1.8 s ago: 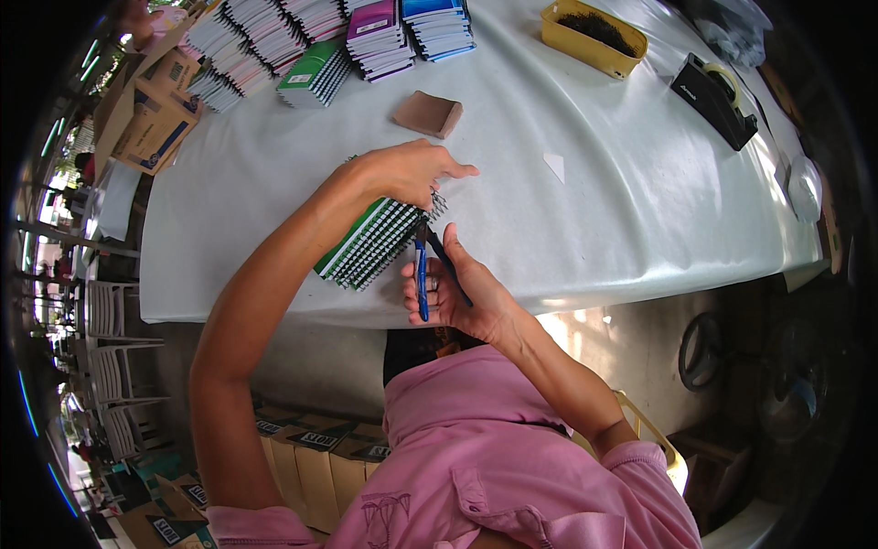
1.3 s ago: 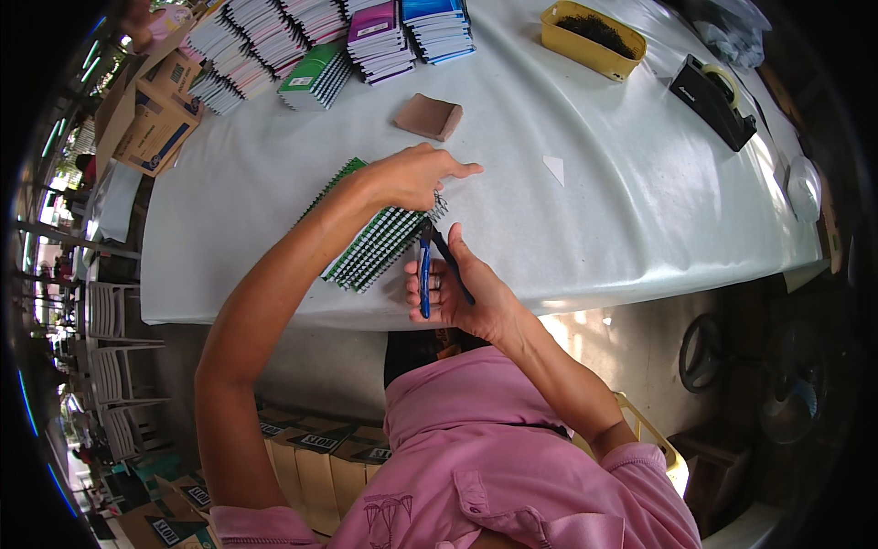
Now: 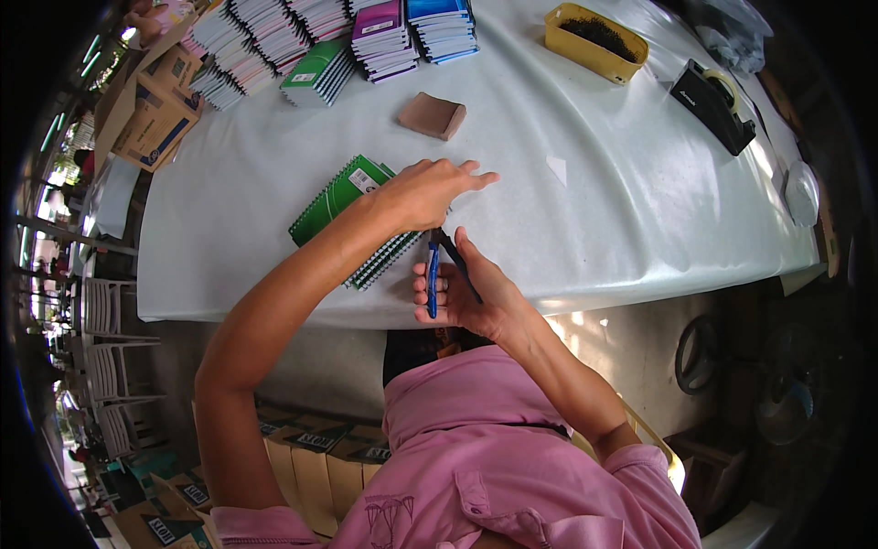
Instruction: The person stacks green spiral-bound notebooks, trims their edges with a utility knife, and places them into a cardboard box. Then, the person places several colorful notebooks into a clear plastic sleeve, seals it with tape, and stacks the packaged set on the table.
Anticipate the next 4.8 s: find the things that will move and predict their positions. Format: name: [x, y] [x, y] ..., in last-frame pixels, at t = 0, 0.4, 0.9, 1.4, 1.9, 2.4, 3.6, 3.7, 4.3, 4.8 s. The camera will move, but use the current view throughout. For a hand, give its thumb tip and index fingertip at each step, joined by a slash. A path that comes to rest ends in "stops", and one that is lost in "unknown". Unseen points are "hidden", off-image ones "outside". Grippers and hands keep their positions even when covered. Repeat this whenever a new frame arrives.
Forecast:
blue-handled cutting pliers: [443, 265] [548, 196] [579, 192] [579, 192] [563, 188] [523, 205] [371, 217] [373, 224] [385, 239] [381, 238]
clump of black wire clippings: hidden hidden [445, 221] [576, 20] hidden hidden hidden hidden hidden hidden
left hand: [430, 203]/[495, 176] [436, 208]/[505, 172] [399, 232]/[398, 166] [378, 272]/[307, 233] [328, 258]/[312, 205] [377, 213]/[373, 177] [385, 219]/[373, 180] [389, 221]/[374, 179] [389, 227]/[377, 173] [380, 236]/[374, 175]
right hand: [460, 227]/[416, 270] [532, 202]/[549, 217] [446, 241]/[437, 197] [595, 30]/[575, 18] [564, 203]/[576, 180] [536, 223]/[527, 192] [409, 187]/[403, 184] [413, 198]/[391, 188] [413, 207]/[401, 206] [407, 211]/[395, 212]

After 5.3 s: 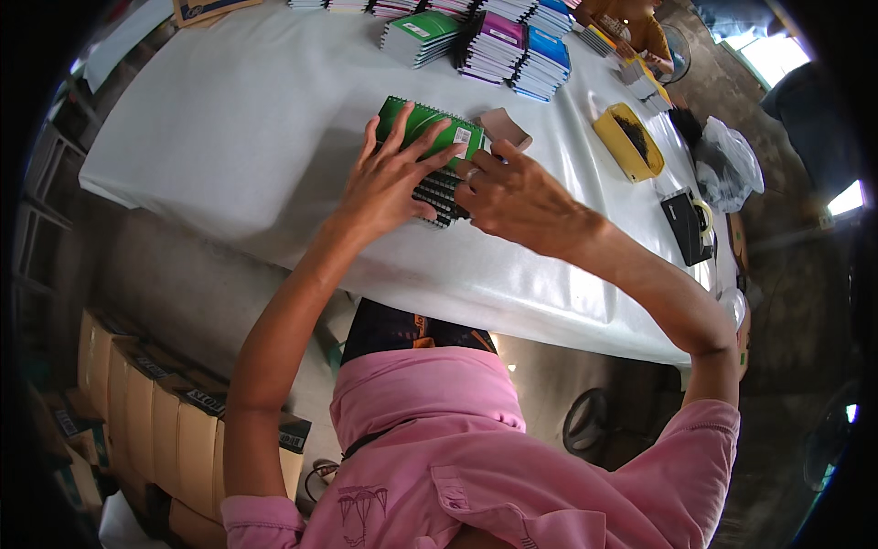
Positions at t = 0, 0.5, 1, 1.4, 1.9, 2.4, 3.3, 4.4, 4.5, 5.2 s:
stack of green spiral notebooks: [428, 159] [427, 159] [431, 159] [424, 156] [420, 188] [430, 214] [372, 90] outside outside outside
left hand: [421, 206]/[464, 144] [419, 208]/[461, 142] [422, 211]/[466, 141] [405, 202]/[343, 144] [422, 202]/[383, 169] [417, 230]/[368, 161] [349, 121]/[335, 78] outside outside [416, 30]/[414, 44]
right hand: [490, 204]/[486, 200] [496, 228]/[492, 224] [496, 234]/[491, 232] [513, 220]/[521, 193] [430, 158]/[426, 182] [444, 221]/[444, 165] [371, 98]/[391, 75] outside outside [444, 38]/[436, 63]

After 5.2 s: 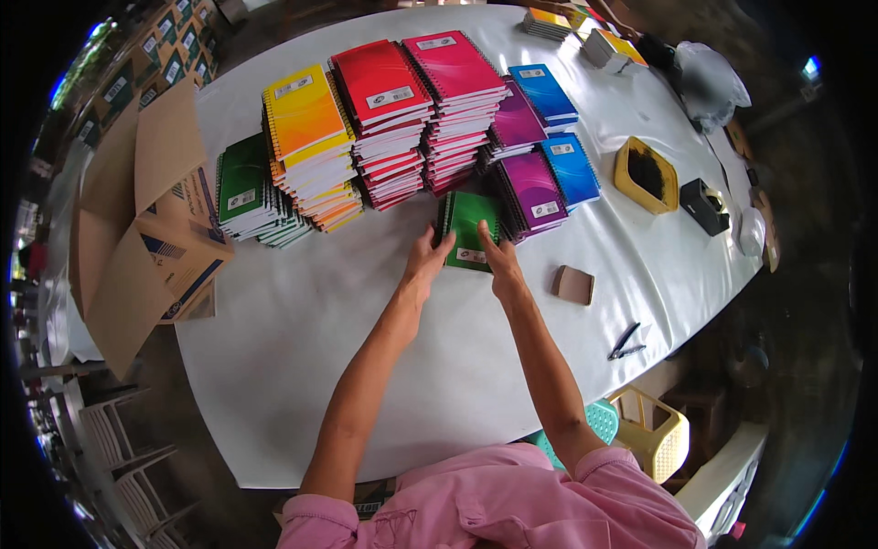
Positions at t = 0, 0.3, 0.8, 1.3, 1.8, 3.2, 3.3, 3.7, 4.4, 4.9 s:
stack of green spiral notebooks: [471, 231] [460, 255] [445, 304] [415, 335] [217, 204] [221, 167] stops
open cardboard box: [148, 226] [148, 226] [148, 226] [148, 226] [148, 226] [156, 213] [155, 213] [156, 213] [153, 190] [160, 192]
clear plastic sleeves: hidden hidden [204, 304] [204, 304] [204, 304] [204, 304] [204, 304] [201, 298] [190, 298] [178, 310]
left hand: [452, 231]/[443, 222] [446, 271]/[439, 256] [439, 326]/[428, 301] [401, 365]/[381, 322] [235, 318]/[253, 266] [227, 293]/[201, 305] [233, 294]/[209, 297] [226, 303]/[219, 288] [220, 293]/[217, 272] [208, 323]/[209, 312]
right hand: [482, 222]/[478, 231] [466, 247]/[463, 245] [447, 300]/[460, 270] [422, 351]/[417, 291] [219, 204]/[208, 224] [165, 247]/[139, 229] [161, 242]/[139, 230] [160, 231]/[139, 223] [151, 220]/[142, 216] [154, 207]/[147, 201]

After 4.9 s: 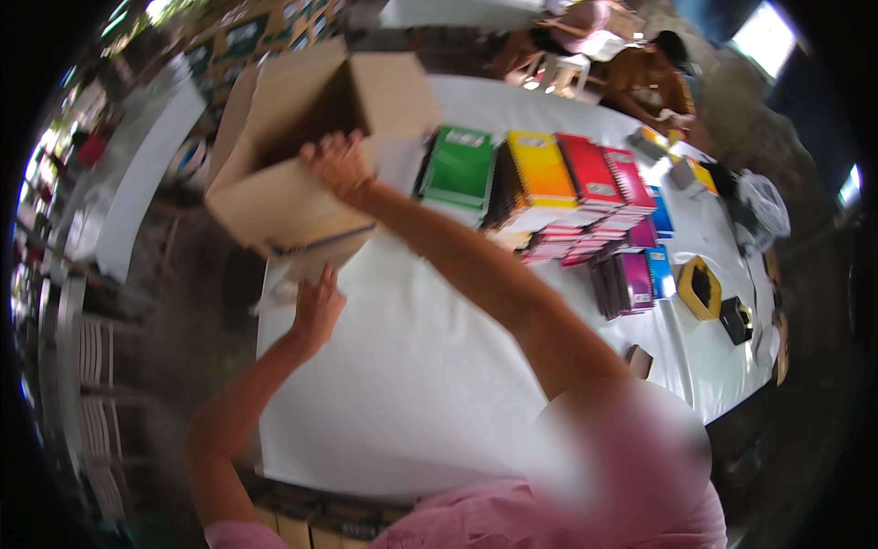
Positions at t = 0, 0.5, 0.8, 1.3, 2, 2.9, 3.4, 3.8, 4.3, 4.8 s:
clear plastic sleeves: [309, 274] [379, 350] [460, 370] [523, 373] [585, 379] [581, 373] [590, 379] [539, 379] stops
small brown cardboard tray: [639, 361] [639, 361] [639, 361] [639, 361] [638, 361] [658, 357] stops
left hand: [320, 301]/[325, 291] [337, 392]/[342, 352] [401, 402]/[401, 377] [487, 408]/[490, 385] [576, 401]/[577, 375] [585, 395]/[577, 371] [581, 368]/[583, 373] [480, 368]/[475, 371] [546, 383]/[547, 360] [544, 396]/[551, 375]
right hand: [321, 163]/[314, 153] [329, 187]/[318, 154] [492, 317]/[503, 302] [569, 434]/[578, 426] [632, 367]/[646, 357] [598, 380]/[601, 377] [589, 389]/[592, 374] [573, 400]/[579, 381] stops

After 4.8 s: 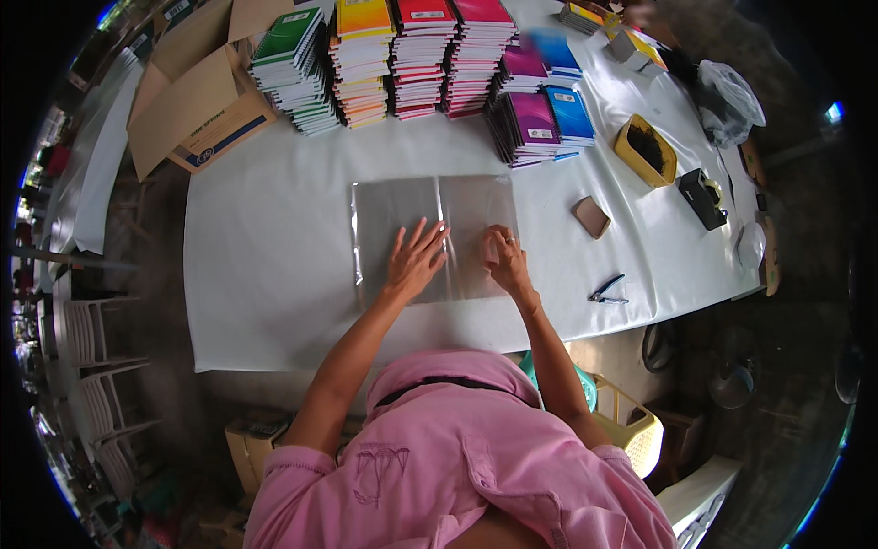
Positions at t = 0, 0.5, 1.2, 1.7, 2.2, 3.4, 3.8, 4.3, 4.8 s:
purple spiral notebook: [523, 60] [523, 60] [523, 60] [523, 60] [523, 60] [523, 60] [523, 56] [501, 131] [498, 147]
left hand: [443, 255]/[447, 229] [425, 264]/[427, 236] [383, 246]/[373, 217] [337, 259]/[323, 234] [281, 91]/[260, 86] [355, 127]/[326, 105] [483, 167]/[473, 140] [485, 124]/[493, 124] [491, 133]/[492, 140]
right hand: [487, 265]/[487, 239] [485, 264]/[486, 239] [489, 251]/[491, 235] [492, 258]/[490, 236] [491, 260]/[490, 236] [543, 179]/[534, 165] [530, 82]/[522, 67] [560, 134]/[551, 122] [579, 112]/[569, 121]

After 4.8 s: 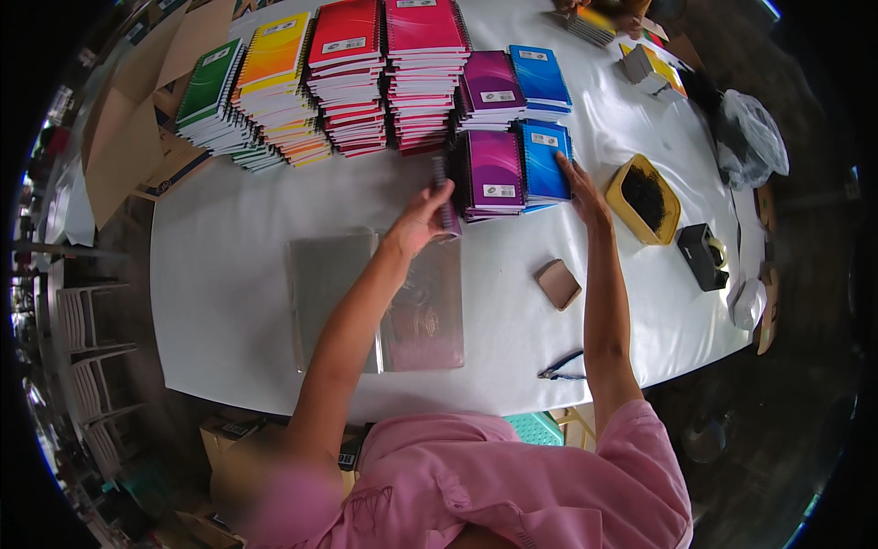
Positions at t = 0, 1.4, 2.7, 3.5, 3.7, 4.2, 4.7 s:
stack of purple spiral notebooks: [491, 174] [288, 190] stops
stack of blue spiral notebooks: [546, 163] [388, 184] stops
purple spiral notebook: [446, 199] [263, 254] [283, 242] [328, 181] [318, 191] hidden hidden
pink spiral notebook: [424, 23] [424, 23] [424, 23] [402, 27] [319, 172] [307, 189] [261, 237]
red spiral notebook: [346, 32] [346, 32] [346, 32] [346, 32] [346, 32] [320, 48] [253, 186]
left hand: [440, 181]/[447, 182] [259, 251]/[269, 249] [263, 217]/[301, 205] [272, 144]/[343, 137] [271, 146]/[345, 135] [257, 162]/[313, 151] [212, 186]/[239, 168]
right hand: [559, 151]/[551, 156] [441, 281]/[467, 261] [397, 222]/[386, 199] [461, 27]/[441, 8] [349, 108]/[318, 99] [360, 42]/[318, 34] [289, 73]/[273, 64]

